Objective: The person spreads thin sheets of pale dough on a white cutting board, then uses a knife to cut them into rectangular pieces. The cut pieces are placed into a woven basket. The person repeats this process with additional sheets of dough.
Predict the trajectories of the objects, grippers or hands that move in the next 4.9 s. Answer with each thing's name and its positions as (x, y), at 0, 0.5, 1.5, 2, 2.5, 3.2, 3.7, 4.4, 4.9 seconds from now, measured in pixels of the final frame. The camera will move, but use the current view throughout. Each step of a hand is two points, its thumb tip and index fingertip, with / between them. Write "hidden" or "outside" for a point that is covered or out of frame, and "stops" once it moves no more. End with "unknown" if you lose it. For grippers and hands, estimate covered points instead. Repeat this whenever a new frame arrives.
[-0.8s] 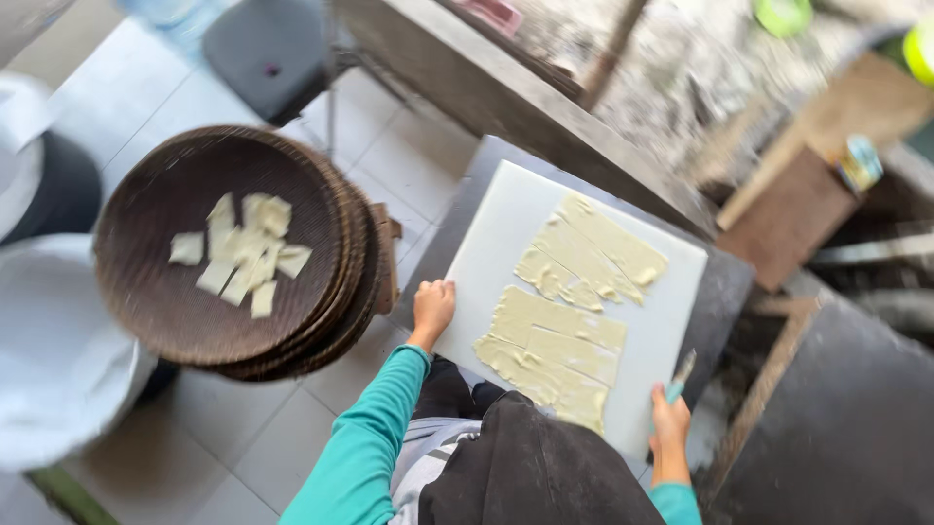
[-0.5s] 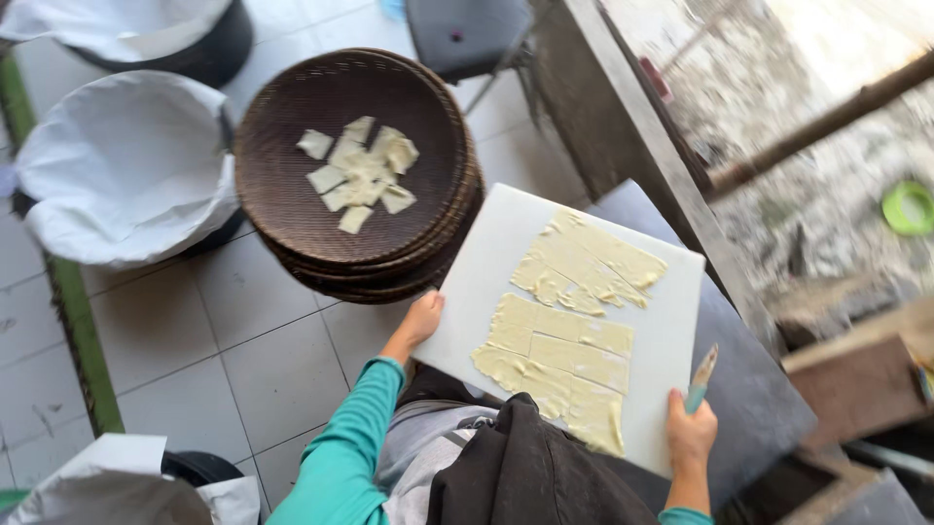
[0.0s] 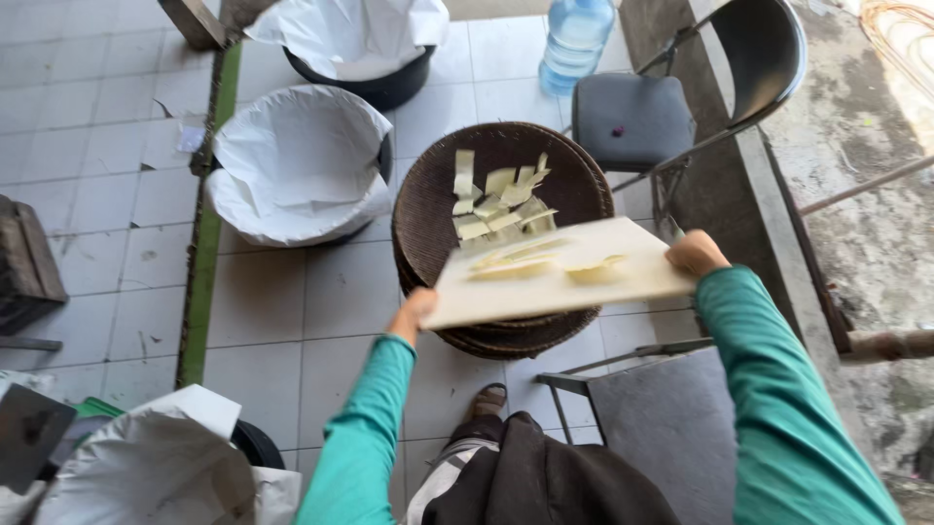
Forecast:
white cutting board: (555, 273) (622, 359) (706, 364) stops
knife with teal handle: (676, 232) (775, 438) outside outside stops
batch of cut dough pieces: (518, 233) (528, 139) stops
left hand: (434, 280)/(441, 292) (481, 321)/(483, 329) (640, 390)/(641, 367) outside outside outside outside outside outside
right hand: (662, 244)/(679, 249) (747, 448)/(753, 460) outside outside outside outside outside outside outside

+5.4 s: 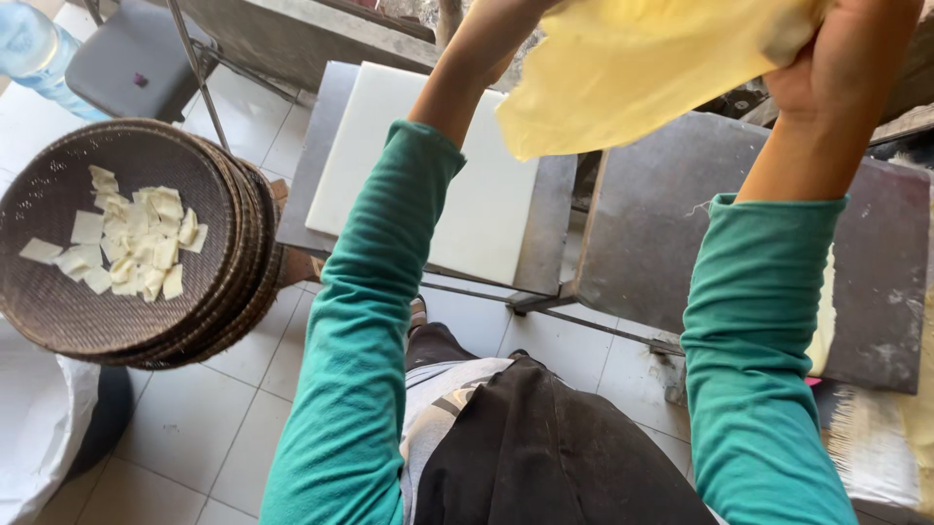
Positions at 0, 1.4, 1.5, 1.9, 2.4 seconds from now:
knife with teal handle: (736, 258) (736, 258) (736, 258) (736, 258) (761, 236)
wide pale dough sheet: (649, 66) (473, 194) (471, 197) (453, 180) (452, 180)
right hand: outside (577, 197)/(587, 203) (577, 214)/(588, 217) (696, 226)/(726, 219) (745, 246)/(772, 241)

